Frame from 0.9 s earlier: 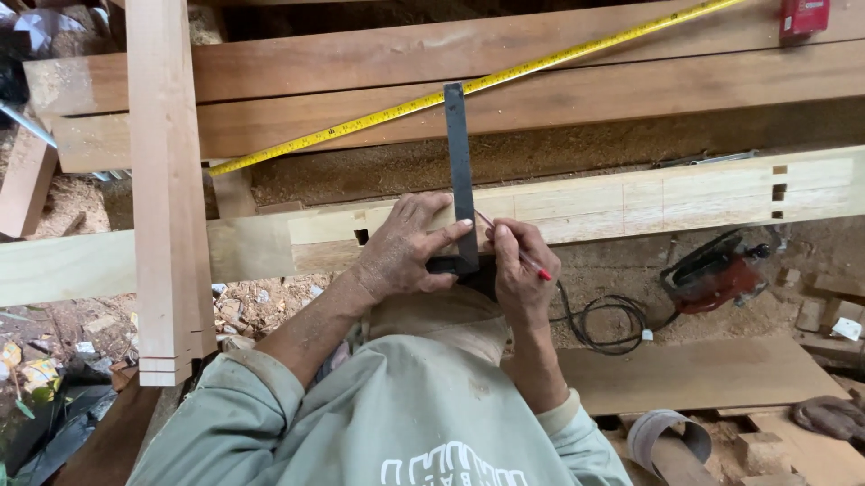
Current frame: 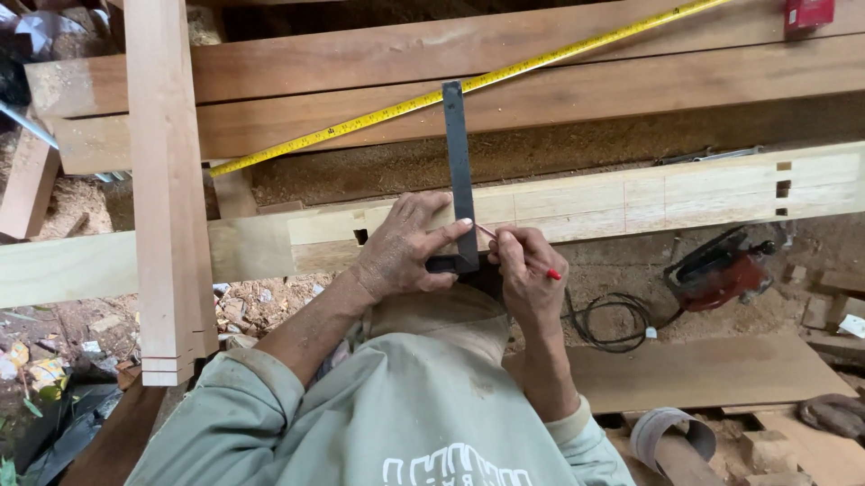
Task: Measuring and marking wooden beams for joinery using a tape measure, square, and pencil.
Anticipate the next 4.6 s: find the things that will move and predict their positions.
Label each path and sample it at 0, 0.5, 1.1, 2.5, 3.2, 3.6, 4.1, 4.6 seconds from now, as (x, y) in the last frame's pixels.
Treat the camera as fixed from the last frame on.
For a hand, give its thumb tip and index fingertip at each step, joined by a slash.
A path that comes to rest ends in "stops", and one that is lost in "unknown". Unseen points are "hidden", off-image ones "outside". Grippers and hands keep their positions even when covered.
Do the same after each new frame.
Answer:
black metal try square: (461, 189) (457, 186) (490, 186) (499, 185) stops
red pencil: (522, 252) (528, 287) (534, 277) (546, 275) (574, 242) (557, 235) (557, 233) (558, 247)
left hand: (453, 275)/(467, 223) (449, 277)/(465, 224) (481, 275)/(499, 222) (489, 274)/(510, 220) stops
right hand: (507, 230)/(499, 230) (519, 258)/(499, 266) (502, 264)/(502, 256) (512, 263)/(511, 254) (568, 224)/(552, 219) (543, 213)/(539, 208) (544, 210)/(538, 209) (543, 222)/(535, 224)

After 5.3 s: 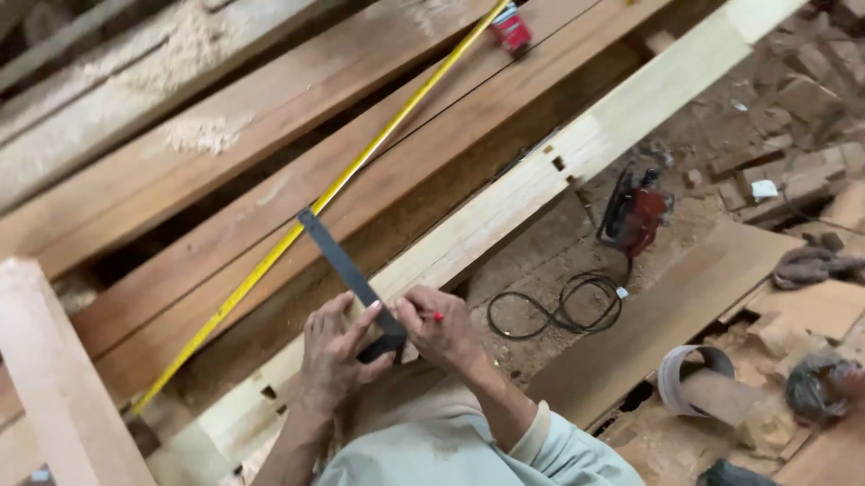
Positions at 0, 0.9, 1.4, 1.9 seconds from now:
black metal try square: (357, 285) (414, 281) (684, 215) (679, 93)
red pencil: (423, 315) (472, 322) (597, 222) (693, 144)
right hand: (397, 299)/(403, 309) (451, 329)/(452, 336) (659, 263)/(660, 268) (671, 138)/(672, 140)

